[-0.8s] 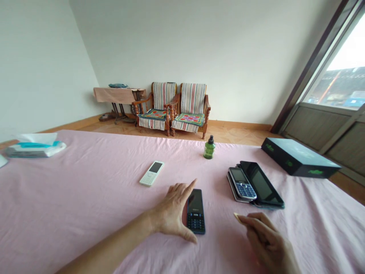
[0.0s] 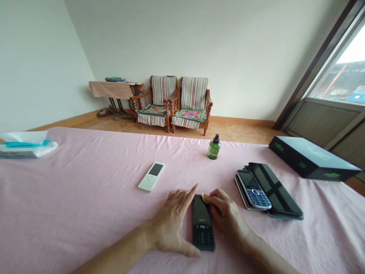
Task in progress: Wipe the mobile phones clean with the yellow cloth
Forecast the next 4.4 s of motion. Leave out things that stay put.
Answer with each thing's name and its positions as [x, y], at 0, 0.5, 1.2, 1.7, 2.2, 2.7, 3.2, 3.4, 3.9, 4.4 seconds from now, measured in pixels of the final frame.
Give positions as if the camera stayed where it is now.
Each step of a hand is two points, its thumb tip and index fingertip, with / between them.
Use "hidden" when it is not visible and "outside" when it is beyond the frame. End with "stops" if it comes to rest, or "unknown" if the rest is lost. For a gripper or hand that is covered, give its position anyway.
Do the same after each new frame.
small yellow cloth: [204, 198] [206, 214] [201, 198] [204, 197] [197, 195] [194, 203] [194, 223] [205, 225] [196, 224] [199, 225]
left hand: [201, 258]/[197, 185] [201, 259]/[197, 188] [203, 260]/[198, 200] [205, 259]/[198, 199] [203, 259]/[198, 200] [203, 259]/[198, 200] [202, 255]/[197, 198] stops
right hand: [211, 203]/[201, 202] [216, 225]/[201, 218] [207, 205]/[197, 202] [210, 206]/[199, 203] [205, 204]/[194, 203] [198, 209]/[190, 210] [203, 231]/[192, 234] [216, 231]/[201, 232] [209, 231]/[193, 232] [211, 231]/[197, 235]

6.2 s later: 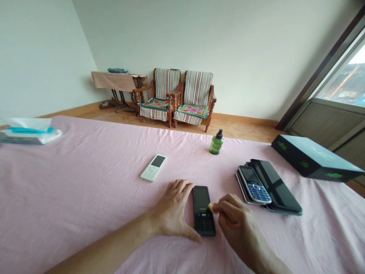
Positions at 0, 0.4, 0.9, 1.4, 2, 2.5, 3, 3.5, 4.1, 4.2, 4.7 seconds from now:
small yellow cloth: [212, 207] [209, 214] [199, 217] [204, 219] [202, 212] [197, 213] [195, 217] [213, 212] [205, 217] [203, 217] [207, 217]
left hand: [204, 245]/[198, 187] [203, 244]/[198, 188] [202, 242]/[199, 187] [202, 242]/[199, 188] [202, 243]/[198, 187] [201, 240]/[199, 188] [199, 239]/[199, 187] [202, 238]/[198, 185] [201, 236]/[197, 184] stops
right hand: [222, 212]/[212, 215] [220, 219]/[211, 227] [211, 224]/[197, 228] [216, 225]/[204, 231] [215, 220]/[200, 219] [212, 221]/[193, 222] [208, 225]/[193, 229] [226, 217]/[211, 216] [218, 223]/[203, 226] [215, 223]/[200, 226] [219, 223]/[206, 227]

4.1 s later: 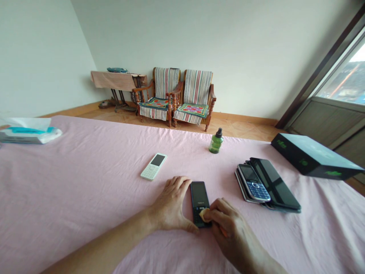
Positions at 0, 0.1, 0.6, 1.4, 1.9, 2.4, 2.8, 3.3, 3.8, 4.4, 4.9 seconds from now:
small yellow cloth: [204, 215] [202, 215] [207, 215] [207, 210] [197, 210] [213, 204] [208, 218] [209, 214] [200, 214] [194, 214] [215, 212]
right hand: [217, 221]/[202, 224] [214, 221]/[200, 224] [218, 221]/[206, 224] [217, 217]/[205, 219] [208, 219]/[193, 221] [220, 209]/[210, 211] [222, 225]/[214, 235] [220, 221]/[210, 226] [210, 220]/[199, 225] [201, 219]/[193, 225] [222, 215]/[216, 225]

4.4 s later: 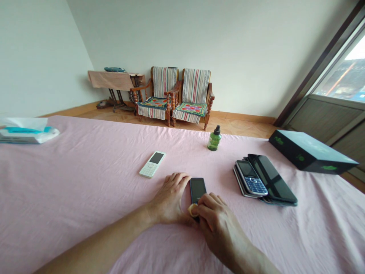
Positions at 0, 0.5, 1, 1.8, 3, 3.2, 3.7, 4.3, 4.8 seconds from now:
small yellow cloth: [193, 209] [214, 207] [208, 212] [196, 213] [209, 215] [204, 215] [195, 215] [215, 211] [202, 218]
right hand: [200, 214]/[192, 220] [221, 210]/[214, 219] [218, 216]/[208, 222] [205, 217]/[196, 224] [220, 220]/[208, 227] [214, 219]/[203, 226] [203, 219]/[194, 228] [224, 215]/[216, 223] [214, 222]/[202, 230]

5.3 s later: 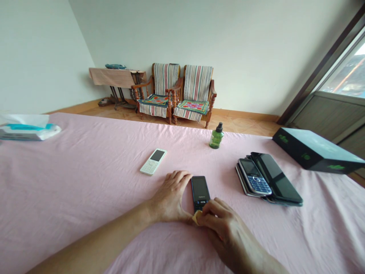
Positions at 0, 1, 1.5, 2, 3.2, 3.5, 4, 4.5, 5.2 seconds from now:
small yellow cloth: [197, 218] [211, 213] [211, 212] [201, 213] [197, 204] [197, 214] [202, 205] [209, 202] [207, 230]
right hand: [204, 220]/[196, 230] [224, 217]/[212, 223] [222, 217]/[210, 222] [213, 219]/[200, 225] [208, 206]/[192, 211] [207, 217]/[196, 225] [215, 210]/[197, 211] [218, 206]/[206, 209] [216, 225]/[210, 239]

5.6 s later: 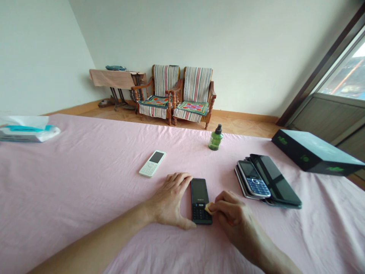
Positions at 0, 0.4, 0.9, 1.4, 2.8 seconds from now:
small yellow cloth: [209, 208] [208, 228] [205, 211] [194, 210] [204, 201]
right hand: [218, 211]/[208, 216] [218, 226]/[209, 241] [216, 216]/[204, 219] [203, 216]/[190, 217] [213, 206]/[201, 206]

